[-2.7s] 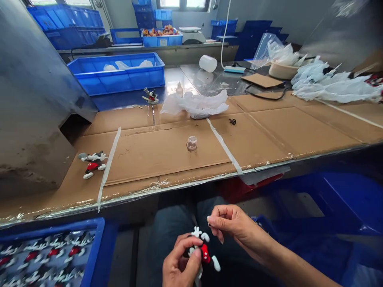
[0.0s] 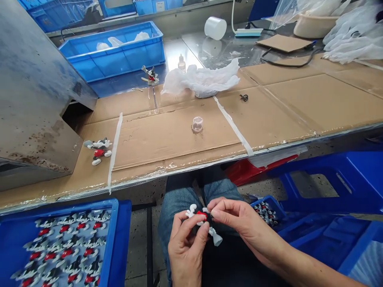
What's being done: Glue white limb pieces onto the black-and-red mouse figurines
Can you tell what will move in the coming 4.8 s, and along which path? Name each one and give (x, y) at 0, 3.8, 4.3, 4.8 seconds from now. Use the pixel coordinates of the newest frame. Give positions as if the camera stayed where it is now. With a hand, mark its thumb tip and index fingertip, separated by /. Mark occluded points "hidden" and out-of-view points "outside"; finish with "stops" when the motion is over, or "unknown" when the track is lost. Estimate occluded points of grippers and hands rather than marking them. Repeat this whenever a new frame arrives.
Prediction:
tiny dark figurine piece: hidden (195, 119) (200, 119) (217, 142)
right hand: (211, 209)/(215, 220) (198, 113)/(198, 119) (202, 112)/(206, 118) (215, 141)/(221, 149)

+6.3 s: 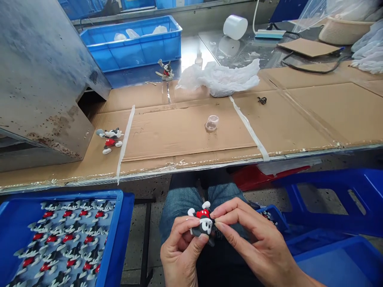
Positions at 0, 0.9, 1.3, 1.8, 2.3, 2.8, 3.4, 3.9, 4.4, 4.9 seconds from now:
black-and-red mouse figurine: (205, 221) (204, 230) (205, 233) (209, 242) (207, 237) (208, 236) (206, 239) (205, 230) (208, 239) (217, 251)
left hand: (207, 232)/(197, 224) (210, 235)/(203, 228) (211, 238)/(206, 232) (215, 244)/(212, 240) (212, 240)/(208, 237) (213, 241)/(211, 238) (213, 243)/(210, 240) (207, 234)/(190, 218) (217, 243)/(202, 229) (227, 257)/(218, 245)
right hand: (219, 221)/(215, 231) (212, 218)/(214, 232) (213, 221)/(217, 235) (214, 225)/(220, 242) (213, 224)/(216, 240) (216, 224)/(213, 232) (212, 225)/(214, 240) (217, 220)/(210, 219) (220, 221)/(212, 225) (220, 232)/(225, 245)

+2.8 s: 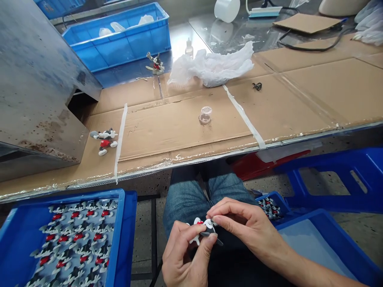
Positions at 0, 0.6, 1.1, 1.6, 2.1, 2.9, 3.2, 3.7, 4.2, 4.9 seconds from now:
black-and-red mouse figurine: (205, 226) (204, 229) (202, 221) (205, 228) (214, 239) (215, 239) (215, 240) (221, 247) (217, 239) (223, 245)
left hand: (210, 230)/(208, 228) (210, 233)/(207, 229) (204, 224)/(188, 210) (215, 232)/(200, 220) (225, 244)/(215, 234) (227, 244)/(214, 234) (231, 246)/(214, 235) (232, 251)/(221, 241) (226, 246)/(208, 229) (229, 248)/(224, 239)
right hand: (212, 214)/(210, 222) (209, 215)/(212, 229) (212, 211)/(207, 210) (215, 211)/(209, 215) (217, 221)/(222, 233) (220, 214)/(224, 237) (219, 222)/(221, 233) (222, 231)/(229, 242) (222, 211)/(226, 238) (222, 225)/(225, 238)

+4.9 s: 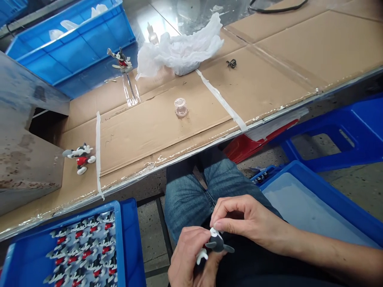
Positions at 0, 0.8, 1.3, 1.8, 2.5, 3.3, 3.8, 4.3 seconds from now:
black-and-red mouse figurine: (214, 242) (212, 239) (218, 243) (210, 238) (219, 251) (209, 245) (219, 250) (207, 249)
left hand: (221, 242)/(214, 235) (205, 246)/(216, 241) (217, 245)/(217, 239) (219, 244)/(203, 229) (224, 255)/(217, 245) (207, 249)/(219, 254) (217, 266)/(225, 258) (204, 258)/(208, 265)
right hand: (210, 222)/(216, 233) (214, 222)/(212, 228) (213, 223)/(212, 227) (209, 224)/(215, 230) (216, 233)/(222, 243) (225, 236)/(217, 239) (222, 242)/(222, 250) (218, 229)/(200, 213)

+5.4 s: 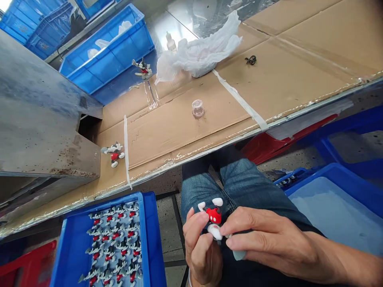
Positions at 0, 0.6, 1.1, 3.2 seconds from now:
black-and-red mouse figurine: (214, 223) (228, 223) (234, 230) (230, 230)
left hand: (212, 228)/(212, 238) (231, 229)/(226, 218) (238, 236)/(236, 225) (230, 234)/(246, 245)
right hand: (243, 249)/(230, 250) (230, 197)/(226, 204) (232, 210)/(237, 219) (232, 213)/(222, 201)

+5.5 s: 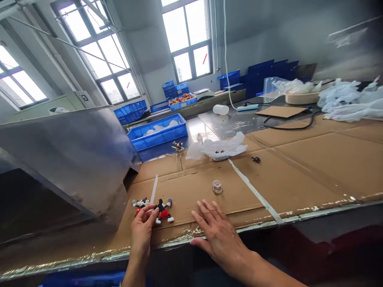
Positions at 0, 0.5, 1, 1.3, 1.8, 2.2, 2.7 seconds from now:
black-and-red mouse figurine: (162, 211) (174, 223) (190, 238) (198, 256) (209, 268) (209, 264) (209, 278)
right hand: (194, 239)/(191, 216) (344, 270)/outside unknown

